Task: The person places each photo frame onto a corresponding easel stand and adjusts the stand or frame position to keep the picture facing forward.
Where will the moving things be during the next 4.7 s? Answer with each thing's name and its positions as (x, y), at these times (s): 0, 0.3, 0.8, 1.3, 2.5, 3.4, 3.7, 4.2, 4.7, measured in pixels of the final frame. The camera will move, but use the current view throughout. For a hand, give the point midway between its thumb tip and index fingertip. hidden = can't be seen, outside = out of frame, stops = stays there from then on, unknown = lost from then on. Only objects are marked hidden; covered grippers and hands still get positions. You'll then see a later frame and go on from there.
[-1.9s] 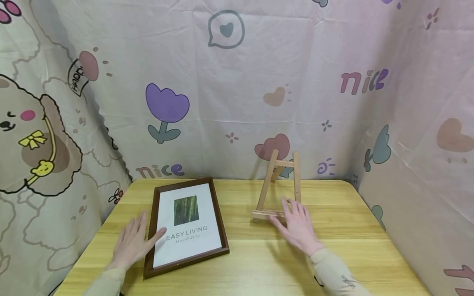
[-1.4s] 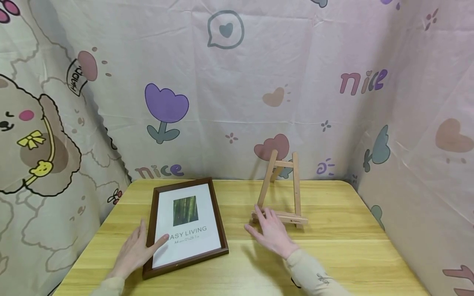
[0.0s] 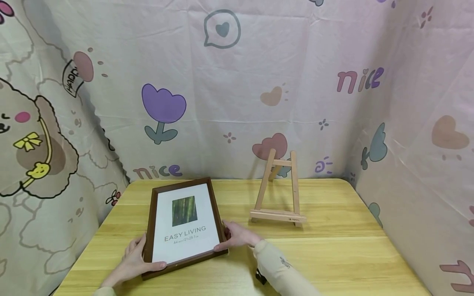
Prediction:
brown wooden photo frame: (184, 225) (184, 225) (184, 225) (185, 225) (183, 220) (183, 216) (184, 214) (184, 210) (185, 207)
right hand: (212, 239) (210, 243) (210, 243) (210, 241) (208, 238) (208, 236) (210, 234) (211, 231) (213, 228)

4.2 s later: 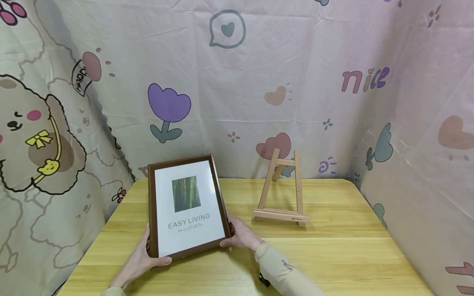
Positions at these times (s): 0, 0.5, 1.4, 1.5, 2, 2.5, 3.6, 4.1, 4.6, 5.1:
brown wooden photo frame: (188, 208) (189, 205) (193, 195) (194, 195) (198, 190) (206, 185) (226, 177) (233, 174) (241, 173) (248, 171)
left hand: (151, 243) (152, 241) (158, 232) (159, 230) (164, 226) (171, 221) (193, 211) (201, 208) (208, 205) (214, 203)
right hand: (215, 229) (217, 226) (225, 221) (226, 220) (231, 217) (238, 213) (258, 209) (265, 209) (272, 209) (278, 207)

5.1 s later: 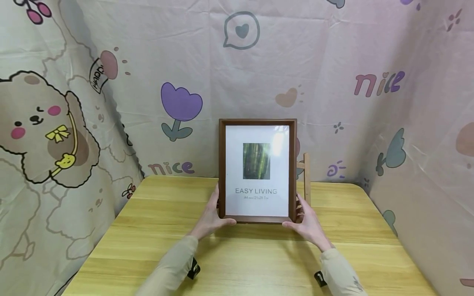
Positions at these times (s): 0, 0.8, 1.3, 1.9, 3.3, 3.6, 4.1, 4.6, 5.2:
brown wooden photo frame: (257, 172) (270, 170) (276, 169) (284, 168) (295, 169) stops
left hand: (223, 203) (235, 200) (240, 197) (246, 195) (257, 195) stops
right hand: (286, 209) (298, 209) (302, 207) (309, 206) (317, 208) stops

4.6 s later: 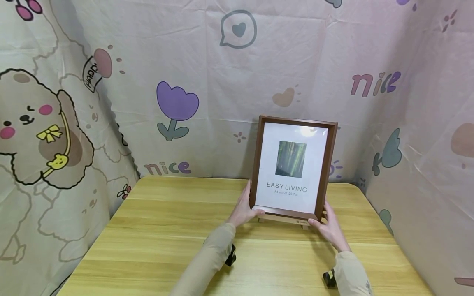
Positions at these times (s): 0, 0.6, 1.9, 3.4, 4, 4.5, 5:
brown wooden photo frame: (292, 169) (293, 170) (292, 170) (285, 169) (280, 170) (276, 170) (273, 169)
small light wooden easel: (284, 220) (284, 220) (284, 219) (279, 219) (275, 219) (272, 219) (269, 219)
left hand: (253, 196) (255, 197) (255, 201) (248, 201) (245, 201) (241, 202) (236, 203)
right hand: (313, 209) (313, 209) (310, 213) (305, 212) (303, 210) (300, 209) (297, 208)

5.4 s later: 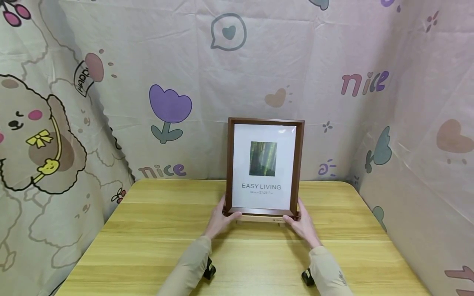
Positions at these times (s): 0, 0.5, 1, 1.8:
brown wooden photo frame: (263, 169) (259, 169) (255, 169) (251, 168)
left hand: (228, 204) (223, 204) (220, 204) (218, 203)
right hand: (287, 207) (283, 206) (279, 206) (276, 205)

